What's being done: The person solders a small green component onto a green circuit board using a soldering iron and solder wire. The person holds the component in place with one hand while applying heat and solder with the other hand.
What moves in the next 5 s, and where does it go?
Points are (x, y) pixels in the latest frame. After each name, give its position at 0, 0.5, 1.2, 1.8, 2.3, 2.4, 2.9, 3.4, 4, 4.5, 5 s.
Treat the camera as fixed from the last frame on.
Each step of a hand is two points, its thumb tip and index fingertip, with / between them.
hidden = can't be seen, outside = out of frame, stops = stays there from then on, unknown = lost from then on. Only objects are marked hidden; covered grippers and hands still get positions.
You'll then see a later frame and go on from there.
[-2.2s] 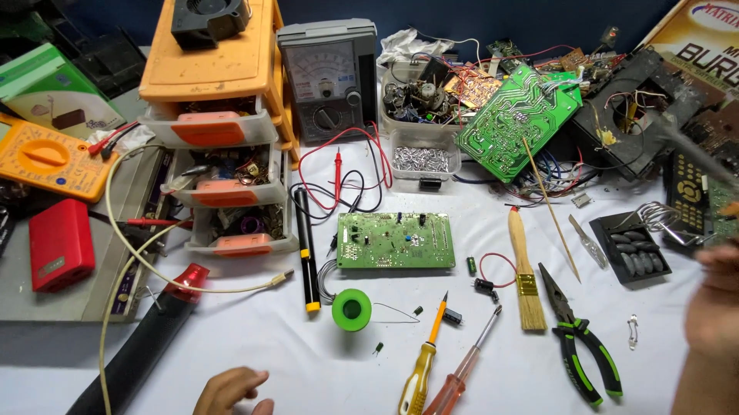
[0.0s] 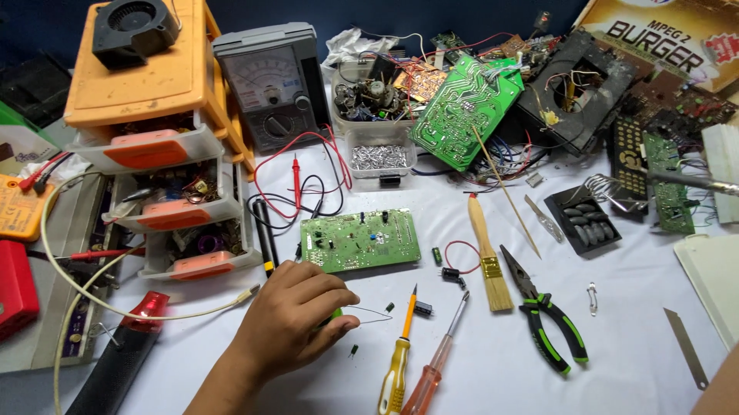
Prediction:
orange-handled soldering iron: hidden (703, 205) (668, 203) (657, 207) (654, 214) stops
green spool of solder wire: (333, 315) (335, 325) (311, 325) stops
left hand: (356, 319)/(351, 303) (365, 326)/(355, 309) (325, 283)/(319, 283) (333, 284)/(327, 270) (378, 334)/(381, 294) (382, 336)/(385, 297) (394, 354)/(407, 328) (383, 336)/(383, 323) (401, 338)/(376, 289) (428, 349)/(410, 335) outside/(426, 397)

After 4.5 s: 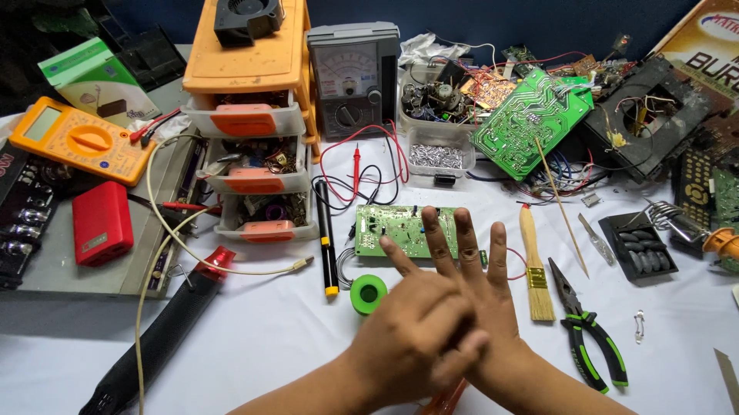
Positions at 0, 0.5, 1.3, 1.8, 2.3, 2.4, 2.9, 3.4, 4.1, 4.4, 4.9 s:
orange-handled soldering iron: (721, 242) (721, 242) (724, 245) outside outside (734, 215) (579, 225) (564, 236) (553, 241) (550, 240) (545, 241)
green spool of solder wire: (368, 294) (368, 294) (368, 294) (383, 303) (404, 254) (408, 244) (429, 194) (438, 193) (449, 199) stops
left hand: (484, 331)/(466, 316) (506, 395)/(477, 375) (403, 315)/(402, 285) (394, 304)/(383, 301) (391, 247)/(390, 249) (396, 229)/(393, 228) (411, 197)/(405, 197) (417, 195)/(412, 198) (432, 206)/(426, 208) stops
right hand: (413, 286)/(381, 243) (444, 287)/(417, 243) outside unknown

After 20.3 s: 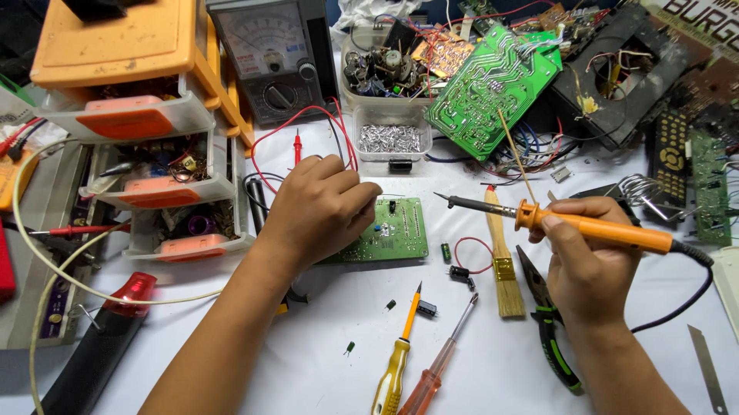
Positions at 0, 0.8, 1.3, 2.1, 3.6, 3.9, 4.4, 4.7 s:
orange-handled soldering iron: (551, 219) (515, 226) (513, 235) (515, 242) (525, 241) stops
green spool of solder wire: (389, 194) (390, 202) (394, 212) (396, 224) (405, 227) stops
left hand: (364, 193)/(362, 202) (360, 194)/(356, 219) (374, 203)/(367, 217) (380, 213)/(365, 229) (385, 211)/(378, 230) stops
right hand: (551, 218)/(558, 212) (512, 224)/(519, 218) (510, 235)/(518, 229) (512, 242)/(518, 236) (522, 240)/(530, 235) stops

